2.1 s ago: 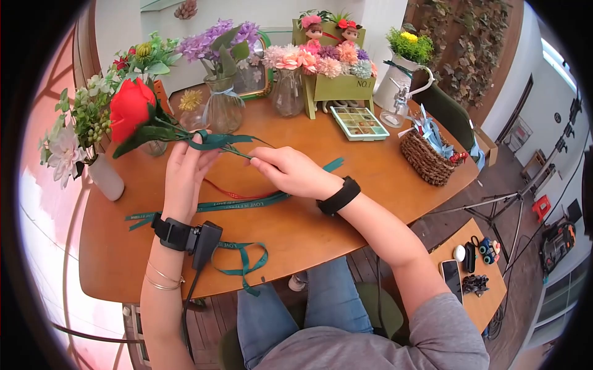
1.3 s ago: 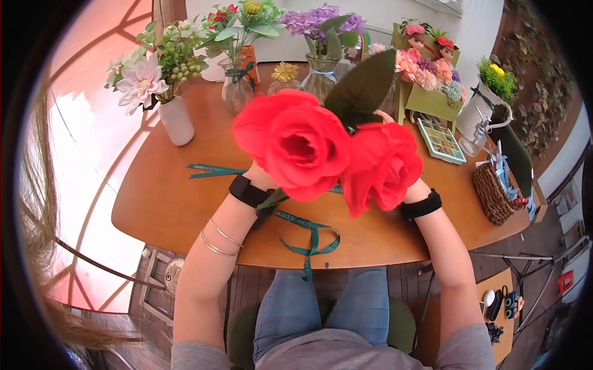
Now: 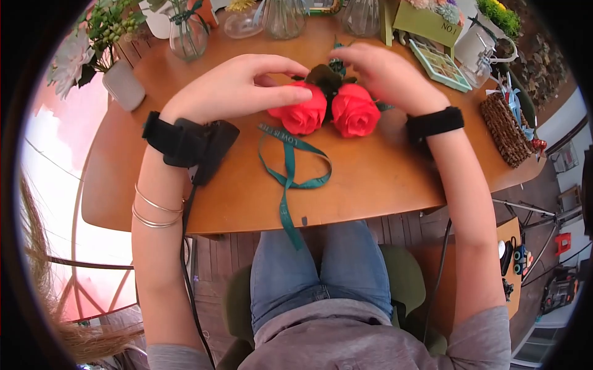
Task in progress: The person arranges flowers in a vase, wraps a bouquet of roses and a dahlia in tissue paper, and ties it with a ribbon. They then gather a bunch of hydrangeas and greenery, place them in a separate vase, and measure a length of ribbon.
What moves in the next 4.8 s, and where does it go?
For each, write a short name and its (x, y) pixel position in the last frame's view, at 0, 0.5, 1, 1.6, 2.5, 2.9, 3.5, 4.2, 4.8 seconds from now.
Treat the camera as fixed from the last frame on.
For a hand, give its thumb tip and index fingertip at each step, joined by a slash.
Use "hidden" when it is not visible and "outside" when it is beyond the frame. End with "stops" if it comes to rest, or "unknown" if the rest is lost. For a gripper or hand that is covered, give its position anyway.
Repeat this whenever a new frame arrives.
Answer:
red rose bouquet: (328, 100) (328, 97) (325, 80) (323, 73) stops
woven wicker basket: (510, 129) (510, 129) (510, 129) (510, 129) (511, 113) (415, 117) (360, 152) (305, 123) (292, 134)
light blue ribbon bundle: (515, 109) (515, 109) (515, 109) (515, 109) (515, 109) (515, 109) (382, 132) (293, 85) (308, 109)
left hand: (297, 96)/(301, 73) (293, 116)/(307, 78) (307, 103)/(304, 62) (244, 47)/(270, 37) (277, 42)/(299, 41) outside (376, 112)/(388, 81) (293, 8)/outside (286, 21)/outside
right hand: (358, 73)/(335, 56) (374, 132)/(349, 78) (352, 105)/(336, 56) (517, 85)/(511, 72) (522, 139)/(528, 127) (491, 181)/(492, 169) (410, 178)/(404, 161) (421, 137)/(401, 89) (319, 17)/(320, 13)

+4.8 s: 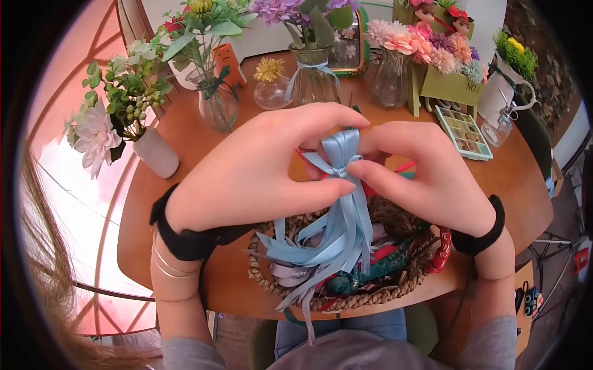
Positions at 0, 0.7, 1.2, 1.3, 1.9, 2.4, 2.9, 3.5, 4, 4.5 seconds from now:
light blue ribbon bundle: (341, 199) (331, 205) (302, 152) (285, 152) (193, 170) (207, 195) (209, 192) (255, 211) (289, 195) (267, 199)
grey ribbon bundle: (301, 276) (301, 276) (301, 276) (301, 276) (321, 253) (320, 251) (339, 216) (338, 208) (328, 209) (310, 218)
left hand: (334, 183)/(359, 126) (322, 174)/(323, 156) (251, 119)/(233, 105) (229, 113)/(218, 101) (121, 61)/(148, 27) (184, 96)/(190, 65) (201, 109)/(200, 75) (239, 190)/(241, 146) (291, 208)/(286, 156) (280, 184)/(295, 125)
right hand: (363, 172)/(364, 159) (387, 184)/(382, 180) (394, 266)/(398, 250) (395, 262)/(401, 250) (399, 251)/(391, 245) (402, 258)/(381, 244) (383, 230)/(363, 198) (366, 210)/(350, 181) (368, 200)/(356, 176) (402, 271)/(398, 262)

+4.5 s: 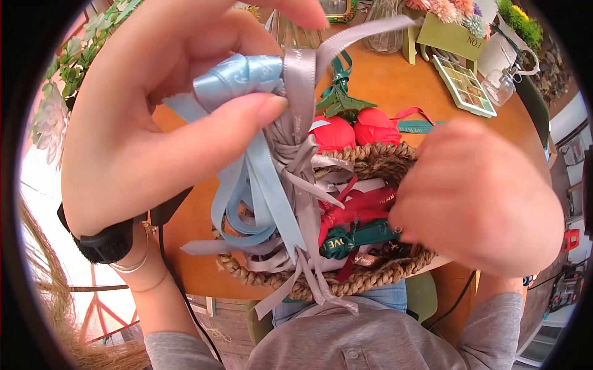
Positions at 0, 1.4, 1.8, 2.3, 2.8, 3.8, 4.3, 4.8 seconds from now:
light blue ribbon bundle: (243, 148) (238, 149) (258, 140) (248, 156) (241, 157) (217, 188) (222, 183) (229, 177)
grey ribbon bundle: (296, 162) (290, 166) (291, 172) (302, 168) (300, 167) (297, 179) (298, 175) (294, 173)
red and green ribbon bundles: (359, 222) (367, 174) (357, 173) (361, 165) (361, 161) (362, 171) (318, 181) (318, 181)
pink tissue paper: hidden (339, 248) (339, 248) (339, 248) (339, 248) (365, 233) (361, 236) (367, 237)
left hand: (243, 102)/(265, 22) (175, 88)/(242, 40) (222, 96)/(276, 67) (230, 87)/(283, 63) (220, 89)/(283, 63) (201, 126)/(299, 73) (204, 131)/(294, 79) (210, 127)/(287, 76)
right hand: (426, 232)/(421, 219) (401, 247)/(386, 235) (390, 237)/(358, 216) (387, 225)/(374, 212) (391, 225)/(373, 211) (428, 236)/(406, 221) (397, 219)/(401, 199) (438, 209)/(409, 192)

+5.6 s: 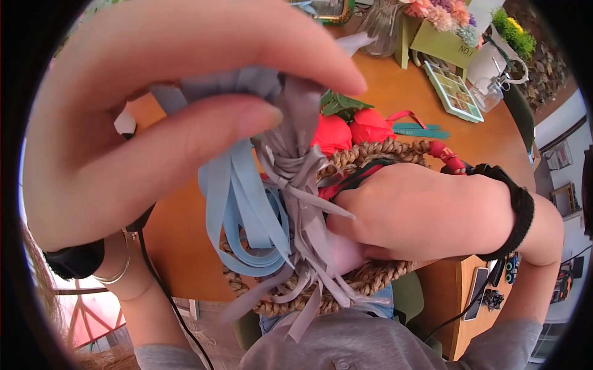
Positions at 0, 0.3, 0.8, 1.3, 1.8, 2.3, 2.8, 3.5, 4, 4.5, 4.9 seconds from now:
light blue ribbon bundle: (236, 185) (238, 170) (243, 176) (233, 174) (239, 166) (245, 172) (232, 175) (160, 177) (151, 94) (156, 57) (150, 64)
grey ribbon bundle: (296, 176) (274, 153) (264, 159) (221, 170) (288, 159) (330, 162) (339, 168) hidden (246, 98) (282, 37) (248, 23)
red and green ribbon bundles: (357, 179) (357, 179) (357, 179) (357, 179) (357, 179) (357, 179) (357, 179) (329, 229) (317, 247) (375, 218) (450, 133)
pink tissue paper: (343, 250) (342, 253) (343, 255) (354, 237) (352, 225) (361, 238) (354, 241) (350, 255) stops
left hand: (203, 121)/(302, 79) (214, 109)/(298, 82) (216, 111)/(290, 85) (193, 103)/(267, 67) (203, 98)/(277, 62) (198, 103)/(273, 65) (203, 116)/(281, 71) (116, 96)/(199, 23) unknown
right hand: (375, 242)/(366, 227) (370, 238)/(363, 225) (365, 245)/(368, 237) (398, 219)/(387, 215) (388, 190)/(393, 189) (419, 216)/(403, 210) (425, 230)/(398, 228) (396, 222)/(353, 218) (385, 232)/(373, 219) (414, 217)/(396, 187) (440, 185)/(417, 93)

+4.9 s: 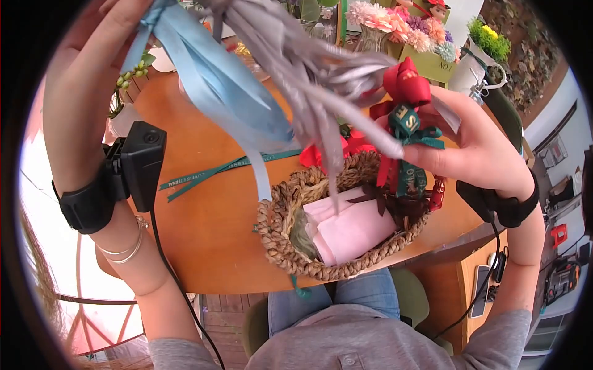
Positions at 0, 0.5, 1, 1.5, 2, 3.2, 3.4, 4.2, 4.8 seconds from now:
light blue ribbon bundle: (218, 83) (218, 103) (268, 162) (471, 105) (446, 146) hidden hidden hidden hidden
grey ribbon bundle: (301, 74) (275, 113) (271, 192) (469, 98) hidden (478, 155) stops
red and green ribbon bundles: (406, 125) (428, 97) (314, 110) (471, 136) (448, 178) stops
pink tissue paper: (348, 227) (348, 227) (348, 227) (348, 227) (380, 209) (365, 215) (358, 206) (398, 115) (328, 136)
left hand: (130, 20)/outside (191, 23)/outside (316, 25)/outside (305, 194)/(320, 182) (332, 249)/(346, 237) (359, 206)/(334, 205) (352, 183)/(330, 190) (335, 128)/(370, 106) (295, 153)/(305, 118)
right hand: (412, 165)/(390, 107) (436, 109)/(406, 66) (346, 131)/(315, 101) (474, 139)/(473, 125) (442, 162)/(433, 136) (411, 200)/(397, 174) (402, 194)/(386, 174) (446, 153)/(424, 83) (382, 135)/(379, 115)

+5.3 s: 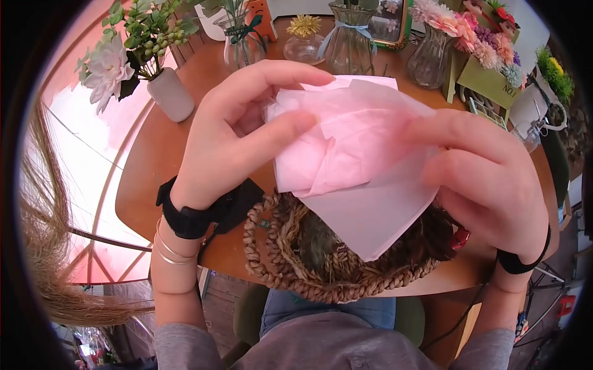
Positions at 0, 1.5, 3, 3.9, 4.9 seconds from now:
pink tissue paper: (357, 157) (345, 94) (352, 101) (362, 85) (410, 109)
left hand: (309, 130)/(315, 83) (273, 87)/(278, 25) (244, 57)/(260, 70) (271, 70)/(284, 78) (312, 106)/(319, 84)
right hand: (451, 182)/(444, 179) (445, 146)/(448, 133) (444, 65)/(432, 55) (475, 81)/(441, 88) (493, 85)/(474, 82)

